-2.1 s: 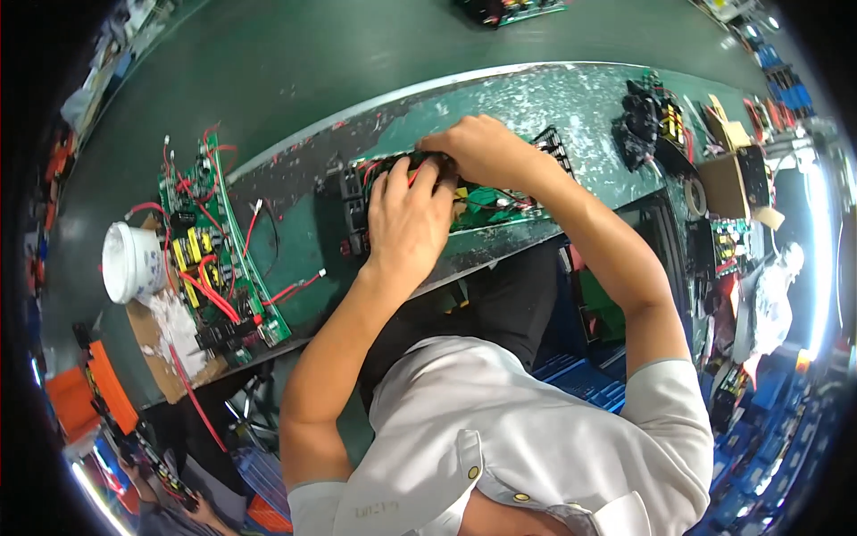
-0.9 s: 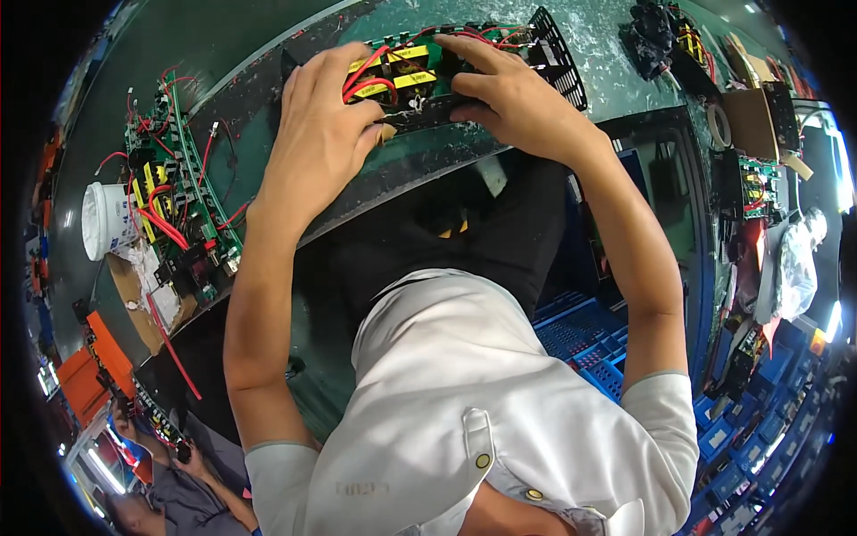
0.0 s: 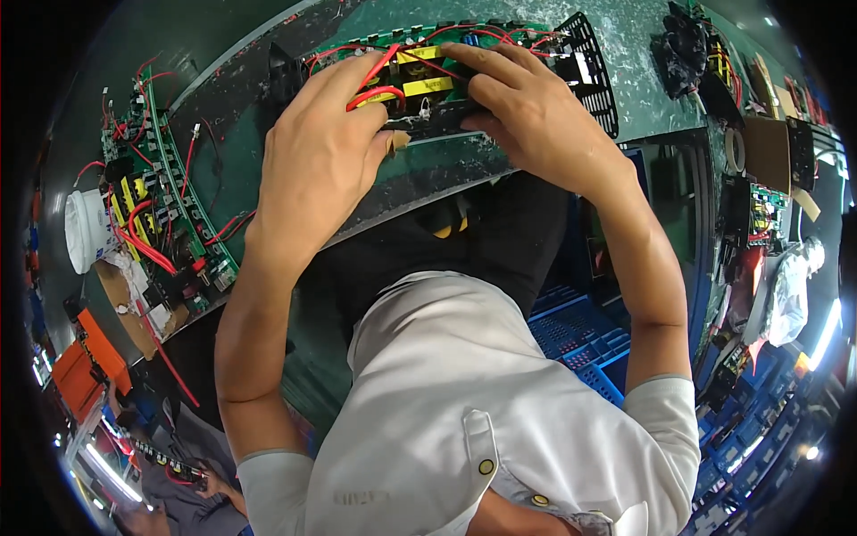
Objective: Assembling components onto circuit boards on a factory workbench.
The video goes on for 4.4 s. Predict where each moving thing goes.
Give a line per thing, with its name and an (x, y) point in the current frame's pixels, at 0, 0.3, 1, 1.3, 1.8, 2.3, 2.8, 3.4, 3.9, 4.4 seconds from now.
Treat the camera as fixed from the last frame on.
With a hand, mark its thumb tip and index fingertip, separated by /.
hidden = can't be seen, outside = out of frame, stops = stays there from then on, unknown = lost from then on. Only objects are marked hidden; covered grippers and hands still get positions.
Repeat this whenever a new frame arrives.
green circuit board with two black end panels: (439, 83) (441, 85) (431, 97) (434, 80) (431, 90) (429, 82) (412, 3) (52, 356) (99, 308) (99, 308)
grey sticker sheet: hidden hidden hidden (669, 81) (671, 75) (633, 64) stops
left hand: (389, 135)/(374, 115) (384, 137)/(374, 115) (308, 90)/(304, 41) (313, 106)/(256, 59) (314, 111)/(269, 62) (322, 107)/(273, 75) (264, 40)/(240, 37) (95, 330)/(99, 328) unknown
right hand: (473, 122)/(486, 102) (473, 119)/(484, 99) (534, 79)/(524, 52) (673, 88)/(689, 67) (665, 89)/(670, 68) (656, 78)/(679, 60) (607, 68)/(611, 48) (615, 77)/(617, 59) (610, 80)/(611, 62) (602, 79)/(608, 62)

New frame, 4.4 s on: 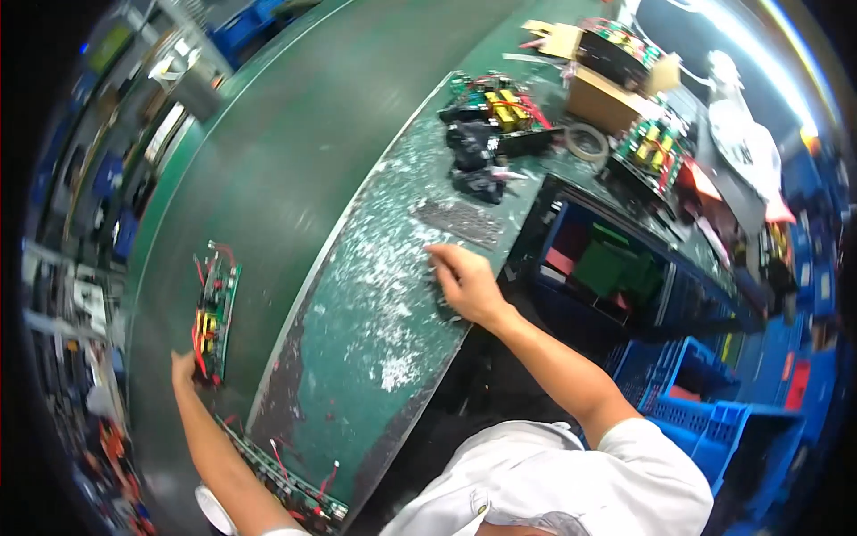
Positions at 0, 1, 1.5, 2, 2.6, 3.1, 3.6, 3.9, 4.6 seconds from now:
green circuit board with yellow transformers and red wires: (216, 319) (377, 369) stops
left hand: (210, 329)/(193, 330) (338, 430)/(303, 410) (468, 444)/(458, 432) (466, 395)/(464, 388) (471, 405)/(470, 399) (478, 397)/(480, 394) (479, 406)/(475, 397) (504, 440)/(510, 414) (194, 375)/(189, 358)
right hand: (452, 259)/(443, 245) (455, 250)/(445, 241) (448, 266)/(440, 254) (834, 349)/(833, 368) (742, 400)/(737, 398) (609, 272)/(612, 277) (804, 423)/(800, 430) unknown

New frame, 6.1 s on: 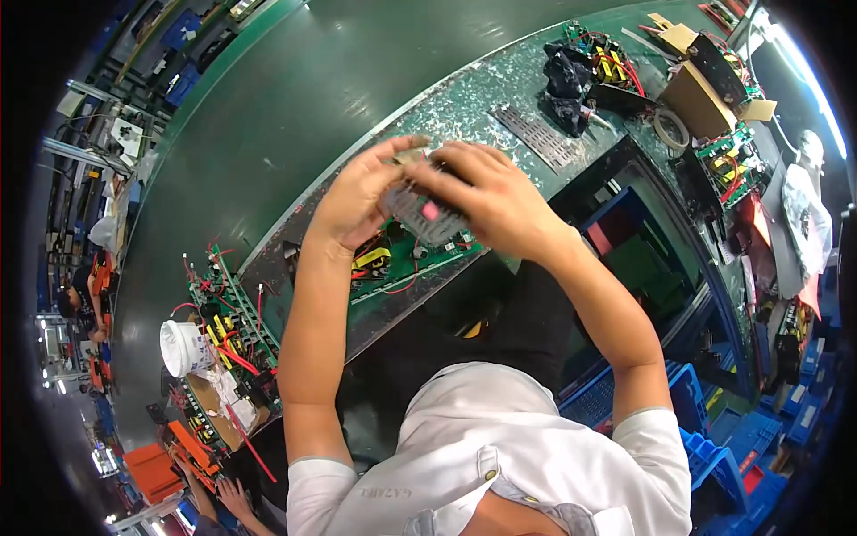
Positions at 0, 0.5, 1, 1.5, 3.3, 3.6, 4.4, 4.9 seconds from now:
black vented end panel: (423, 204) (490, 156) (461, 163) (445, 160) (458, 164) (455, 161) (468, 167) (461, 162)
left hand: (404, 160)/(417, 140) (435, 166)/(437, 153) (438, 169)/(438, 155) (423, 170)/(426, 159) (432, 190)/(437, 175) (430, 191)/(436, 178) (389, 246)/(386, 226) (391, 293)/(397, 281)
right hand: (458, 201)/(415, 159) (477, 167)/(469, 156) (456, 159)/(453, 153) (439, 175)/(454, 142) (446, 165)/(442, 152) (445, 166)/(443, 146) (479, 180)/(502, 140) (475, 231)/(483, 208)

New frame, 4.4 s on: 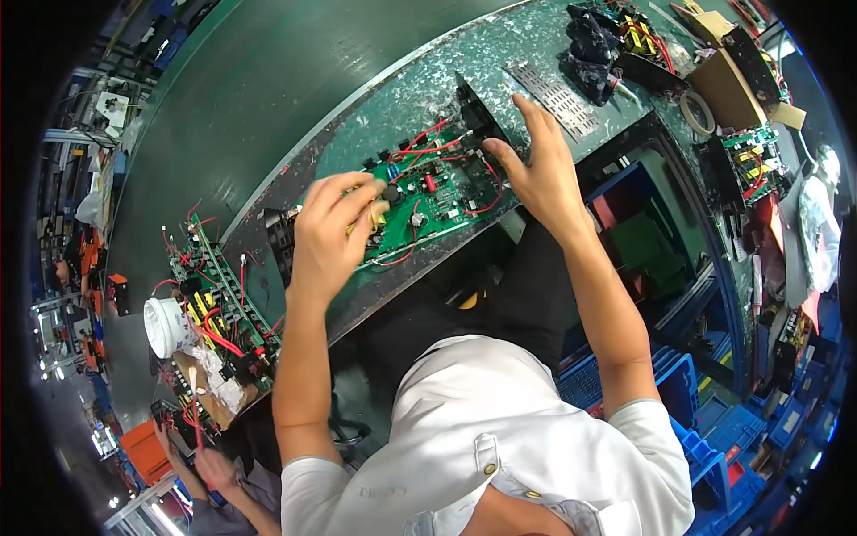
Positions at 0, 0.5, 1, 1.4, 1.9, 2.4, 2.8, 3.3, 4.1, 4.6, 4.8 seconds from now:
black vented end panel: (482, 126) (477, 119) (477, 119) (477, 119) (477, 119) (477, 119) (477, 119) (469, 137) (466, 146) stops
left hand: (383, 212)/(380, 189) (384, 266)/(391, 253) (415, 240)/(406, 227) (386, 155)/(387, 141) (460, 197)/(460, 150) (474, 207)/(475, 190) (457, 183)/(458, 171) (427, 143)/(427, 135) (431, 145)/(430, 135) (434, 142)/(434, 125) (417, 154)/(393, 87)
right hand: (490, 142)/(519, 99) (484, 199)/(494, 174) (488, 173)/(493, 149) (480, 182)/(469, 145) (483, 174)/(467, 162) (487, 192)/(485, 179) (467, 178)/(471, 157) (468, 153)/(461, 115) (465, 168)/(458, 130) (464, 169)/(461, 128) (465, 166)/(471, 118)

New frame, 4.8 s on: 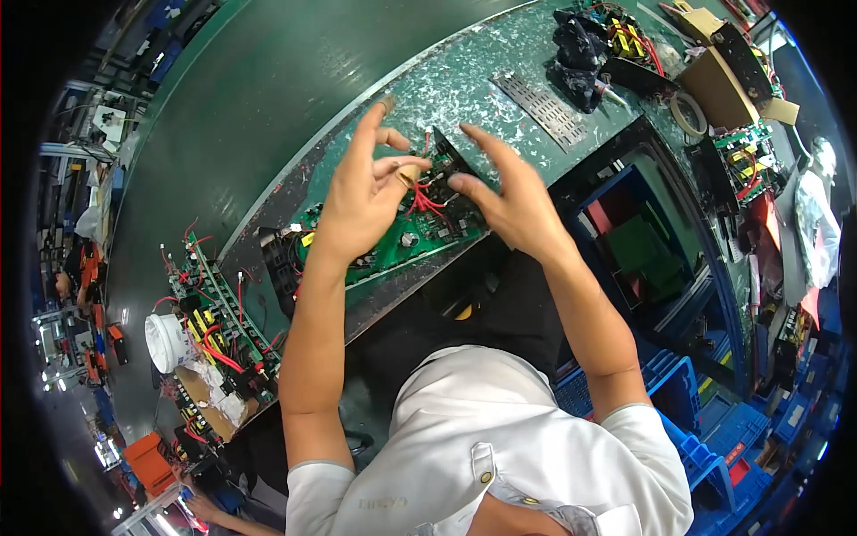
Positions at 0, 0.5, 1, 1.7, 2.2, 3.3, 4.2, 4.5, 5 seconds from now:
black vented end panel: (455, 163) (443, 151) (448, 152) (454, 164) (453, 166) (452, 158) (473, 157) (456, 148) (462, 150)
left hand: (409, 169)/(384, 103) (429, 171)/(419, 94) (430, 176)/(434, 161) (417, 159)/(415, 147) (421, 165)/(420, 151) (412, 185)/(408, 146) (358, 211)/(352, 200) (371, 211)/(367, 204) (370, 212)/(370, 207)
right hand: (456, 180)/(462, 131) (441, 162)/(443, 147) (451, 164)/(451, 163) (455, 176)/(446, 136) (456, 177)/(445, 132) (463, 171)/(451, 134) (487, 162)/(484, 139) (477, 159)/(468, 135) (481, 160)/(476, 138)

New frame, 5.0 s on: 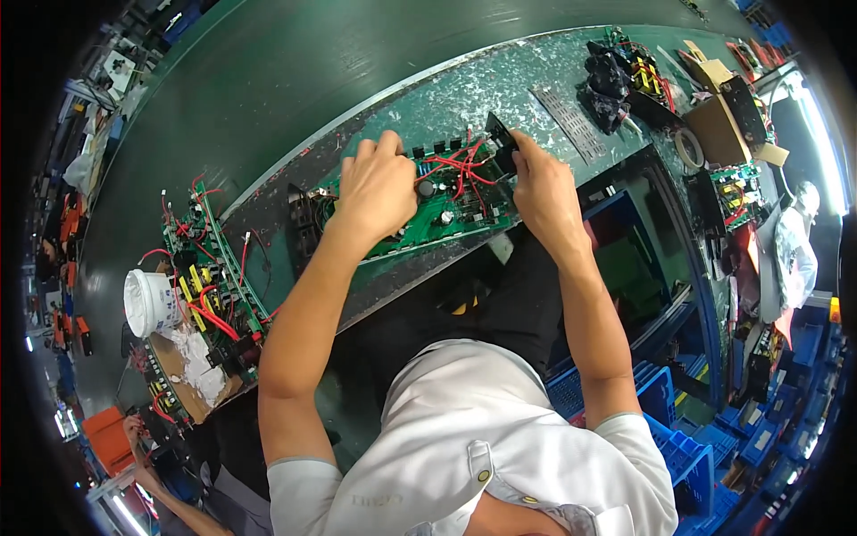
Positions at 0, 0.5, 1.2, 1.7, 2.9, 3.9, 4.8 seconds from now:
black vented end panel: (503, 145) (510, 149) (518, 155) stops
left hand: (400, 190)/(399, 186) (394, 176)/(399, 181) (435, 223)/(426, 198) (445, 226)/(451, 216) (450, 253)/(452, 250) (441, 284)/(439, 264) (437, 270)/(428, 255)
right hand: (518, 157)/(514, 138) (481, 164)/(471, 108) (476, 216)/(479, 235) (503, 196)/(484, 225) (468, 234)/(465, 236) (486, 219)/(493, 212) (484, 215)/(484, 206)

